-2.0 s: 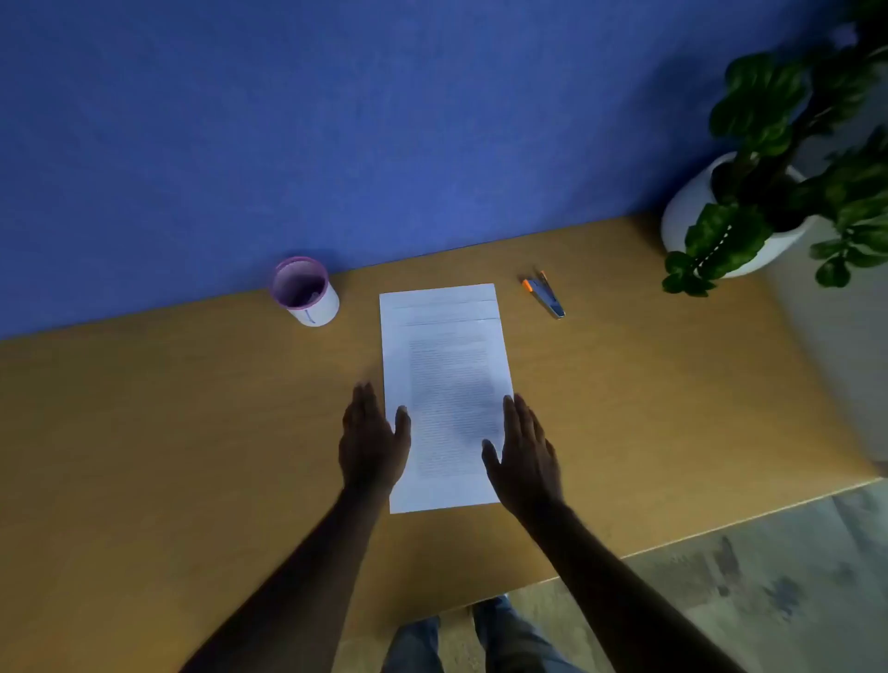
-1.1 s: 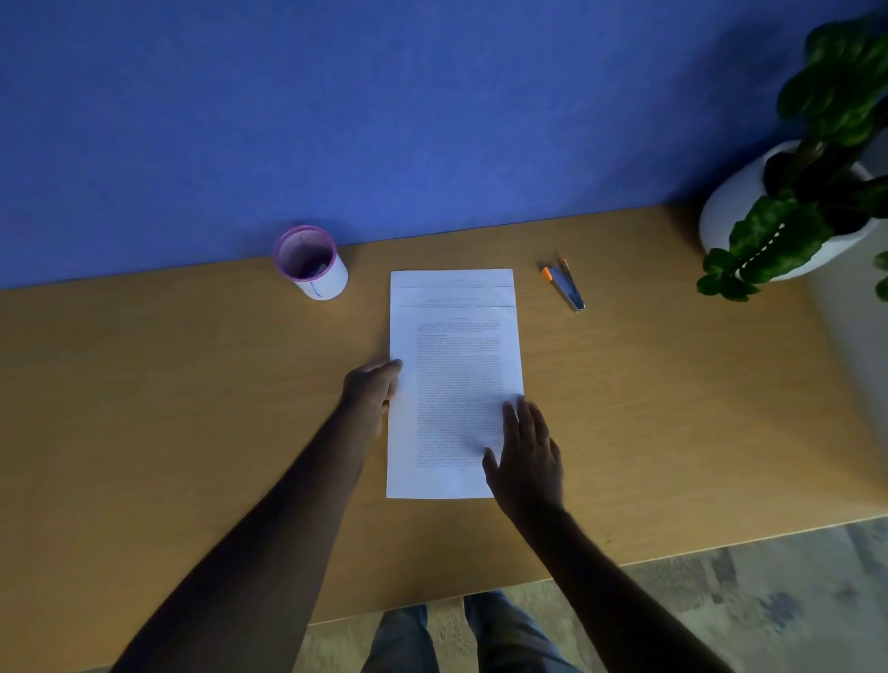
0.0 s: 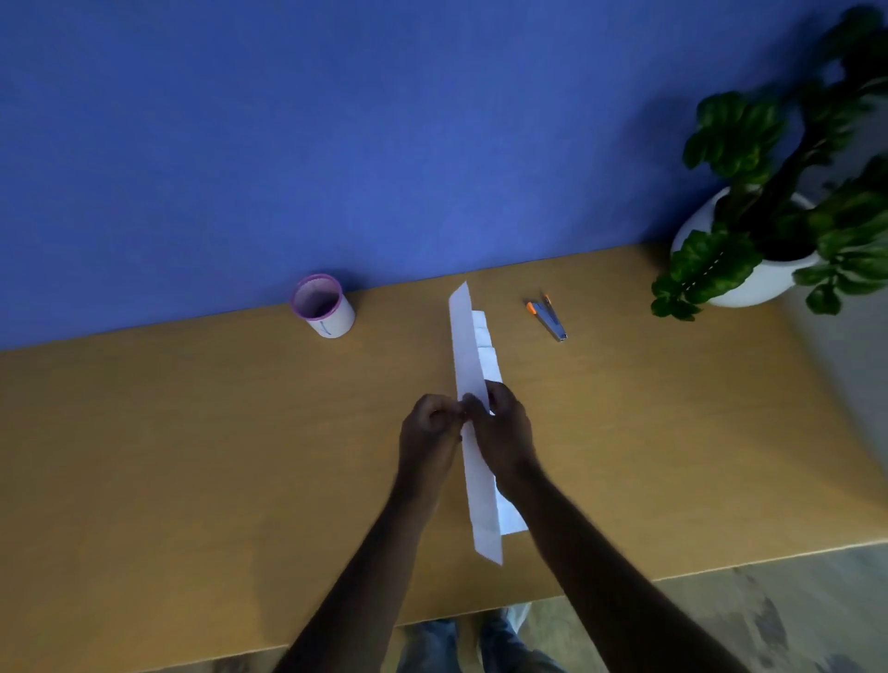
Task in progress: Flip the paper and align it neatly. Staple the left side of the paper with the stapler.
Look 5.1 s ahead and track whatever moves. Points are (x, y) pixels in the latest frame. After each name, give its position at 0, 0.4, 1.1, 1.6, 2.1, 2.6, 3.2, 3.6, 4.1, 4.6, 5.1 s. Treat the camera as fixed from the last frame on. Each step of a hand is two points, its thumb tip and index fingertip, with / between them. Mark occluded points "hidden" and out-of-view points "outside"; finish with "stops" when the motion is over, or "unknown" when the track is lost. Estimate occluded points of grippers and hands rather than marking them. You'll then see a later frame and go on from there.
stack of printed paper: (480, 423) (434, 427) (466, 438) (504, 440) (523, 435) (523, 443) (526, 438) stops
blue and orange stapler: (547, 316) (547, 316) (547, 316) (547, 316) (547, 316) (542, 322) (505, 404) (486, 409) stops
left hand: (462, 411)/(462, 415) (365, 376)/(382, 381) (393, 388)/(381, 384) (469, 369)/(472, 361) (464, 389)/(463, 390) stops
right hand: (470, 394)/(467, 390) (464, 402)/(459, 385) (517, 395)/(514, 381) (521, 384)/(515, 374) (552, 345)/(570, 328) (555, 322)/(559, 320) (499, 400)/(496, 382) (481, 411)/(486, 398) (481, 408)/(482, 391) stops

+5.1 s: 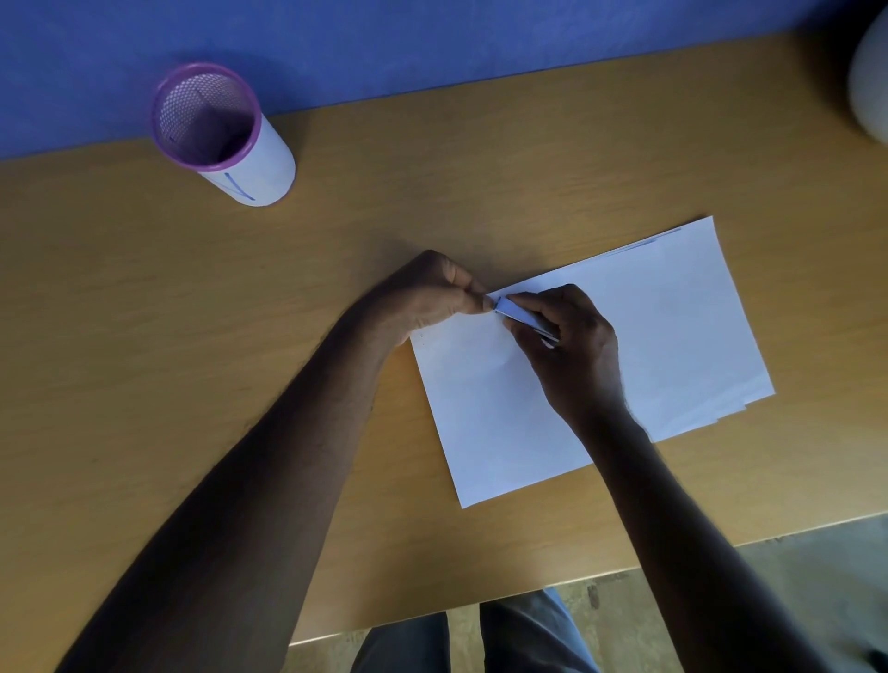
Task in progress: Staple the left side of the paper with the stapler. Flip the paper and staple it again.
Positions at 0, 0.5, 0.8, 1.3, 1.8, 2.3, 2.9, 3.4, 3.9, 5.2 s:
blue and orange stapler: (527, 319) (526, 317) (530, 310) (537, 322) (531, 323) (524, 324) (519, 324) (513, 323) (495, 327) (555, 230)
right hand: (515, 321)/(517, 296) (512, 321)/(515, 294) (511, 306)/(512, 293) (516, 296)/(514, 300) (523, 329)/(519, 307) (520, 326)/(515, 302) (520, 329)/(512, 299) (520, 331)/(506, 301) (522, 334)/(508, 316) (582, 243)/(557, 208)

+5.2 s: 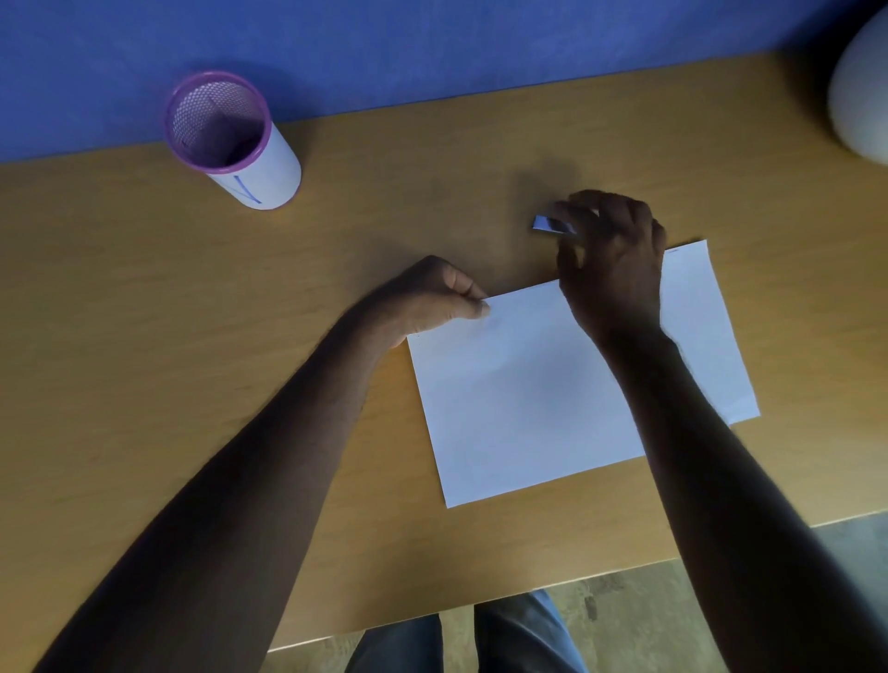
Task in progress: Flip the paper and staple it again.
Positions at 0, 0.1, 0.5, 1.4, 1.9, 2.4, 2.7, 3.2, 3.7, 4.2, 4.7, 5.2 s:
stack of printed paper: (579, 373) (580, 374) (521, 402) (517, 367) (472, 414) (483, 400) (491, 395) stops
blue and orange stapler: (554, 225) (575, 239) (575, 239) (575, 239) (575, 239) (545, 234) (529, 238) (431, 389) (422, 385) (420, 376) (432, 364) (429, 364)
left hand: (485, 311)/(485, 316) (487, 309)/(489, 315) (493, 259)/(496, 235) (477, 296)/(504, 284) (403, 325)/(410, 337) (407, 324)/(413, 307) (410, 323)/(409, 310) (413, 319)/(423, 317) (417, 318)/(425, 317) (415, 315)/(424, 313) stops
right hand: (578, 248)/(554, 214) (566, 271)/(539, 238) (553, 306)/(553, 292) (595, 349)/(591, 327) (578, 299)/(583, 273) (560, 242)/(560, 214) (564, 232)/(556, 214) (447, 360)/(456, 343) (435, 352)/(451, 341) (436, 342)/(449, 331) (447, 326)/(461, 307) (439, 332)/(457, 310)

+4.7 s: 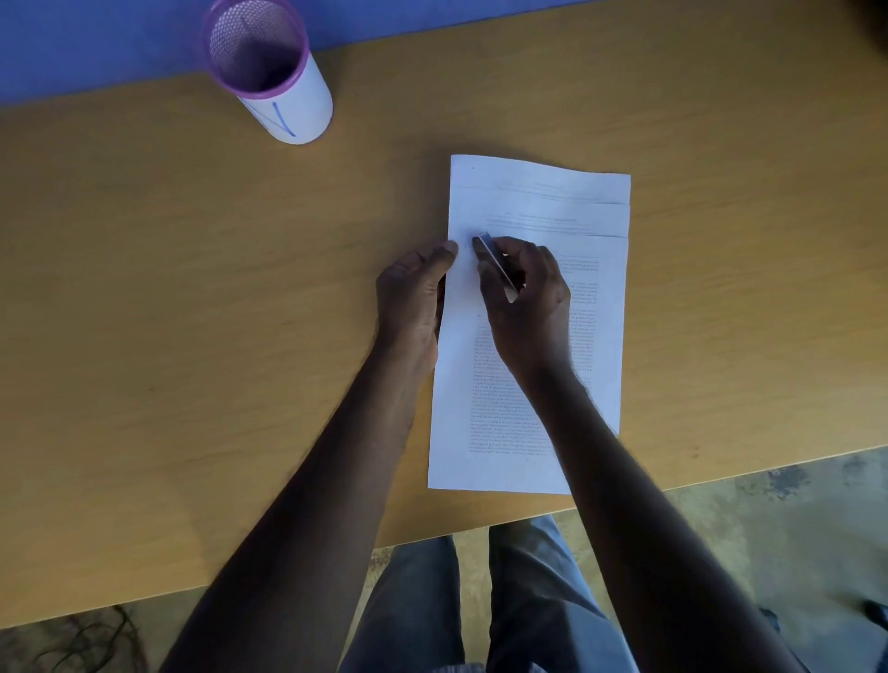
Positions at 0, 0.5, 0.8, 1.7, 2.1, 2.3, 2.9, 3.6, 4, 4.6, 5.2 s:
right hand: (486, 258)/(498, 241) (477, 265)/(494, 243) (477, 280)/(496, 251) (480, 286)/(499, 261) (481, 291)/(491, 260) (479, 283)/(489, 247) (487, 264)/(487, 234) (480, 267)/(476, 236) (481, 260)/(481, 233) (481, 256)/(486, 229) (482, 250)/(490, 226)

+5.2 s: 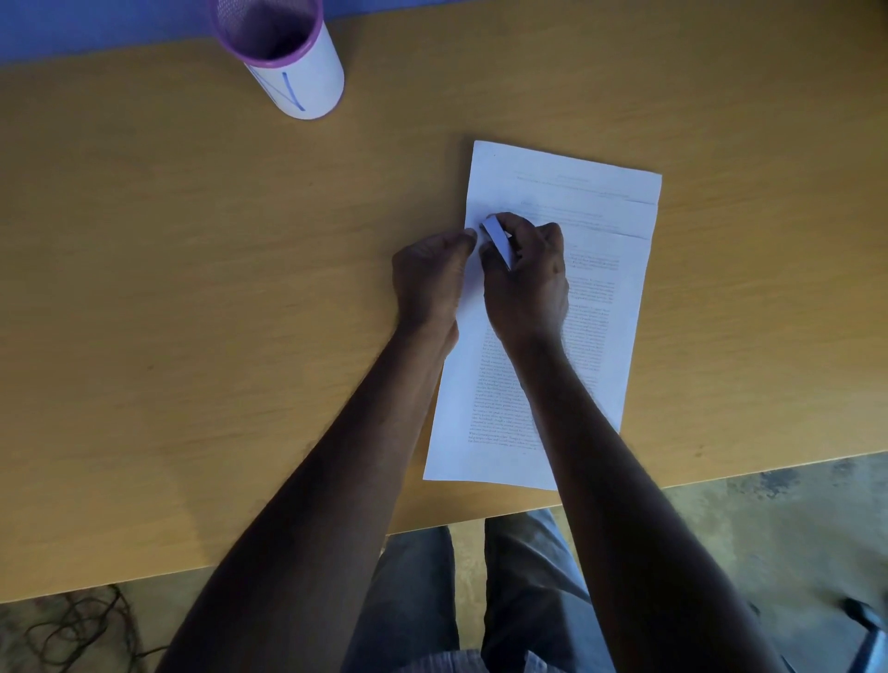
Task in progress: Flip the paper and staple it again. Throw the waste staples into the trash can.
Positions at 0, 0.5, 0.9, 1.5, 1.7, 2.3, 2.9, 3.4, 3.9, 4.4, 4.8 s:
blue and orange stapler: (498, 241) (496, 243) (497, 243) (501, 241) (514, 243) (548, 243) (588, 245) (576, 242) (603, 249) stops
left hand: (471, 238)/(478, 240) (471, 237)/(480, 238) (475, 239)/(487, 233) (470, 235)/(480, 235) (467, 232)/(466, 233) (462, 233)/(464, 234) (458, 236)/(457, 232) (465, 272)/(452, 241) stops
right hand: (495, 237)/(504, 212) (489, 246)/(491, 219) (485, 245)/(489, 218) (492, 239)/(499, 213) (505, 246)/(513, 216) (545, 247)/(556, 224) (581, 238)/(590, 235) (565, 231)/(564, 218) (498, 233)/(498, 214) (499, 221)/(497, 218) (500, 221)/(494, 224)

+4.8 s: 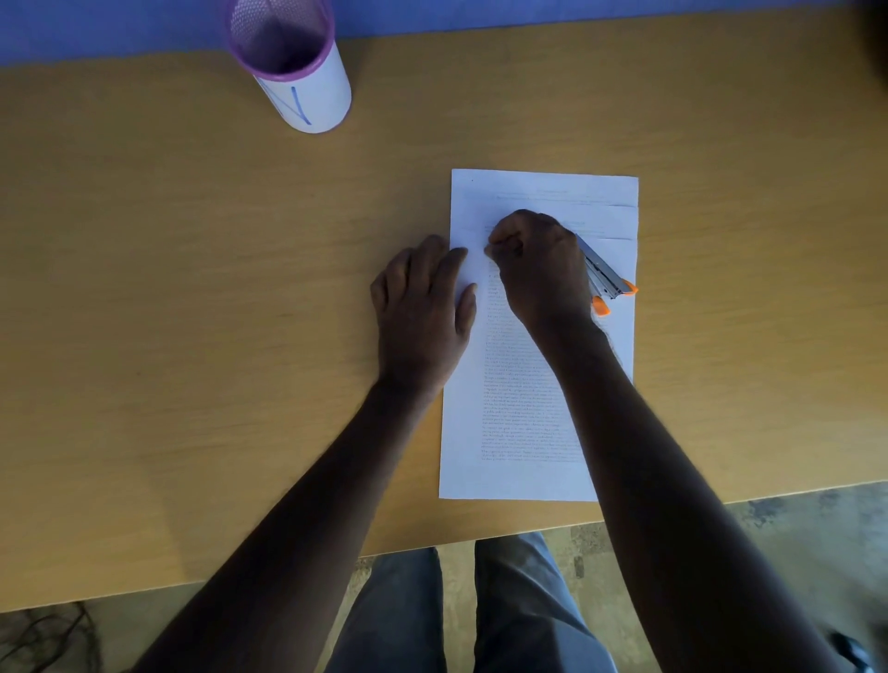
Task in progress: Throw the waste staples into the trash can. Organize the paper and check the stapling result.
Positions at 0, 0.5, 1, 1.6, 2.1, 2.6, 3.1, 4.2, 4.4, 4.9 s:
blue and orange stapler: (605, 278) (605, 278) (605, 278) (605, 278) (605, 278) (594, 270) (632, 145) (658, 74) stops
left hand: (460, 285)/(449, 257) (372, 196)/(302, 162) (336, 75)/(203, 27) (339, 69)/(223, 9) (500, 240)/(463, 190) (517, 278)/(486, 225) stops
right hand: (500, 240)/(494, 243) (426, 141)/(423, 145) outside (438, 113)/(428, 98) (579, 249)/(591, 218) (589, 292)/(610, 264) (639, 169)/(644, 148) (610, 270)/(663, 247) (596, 317)/(649, 295) (594, 291)/(629, 292)

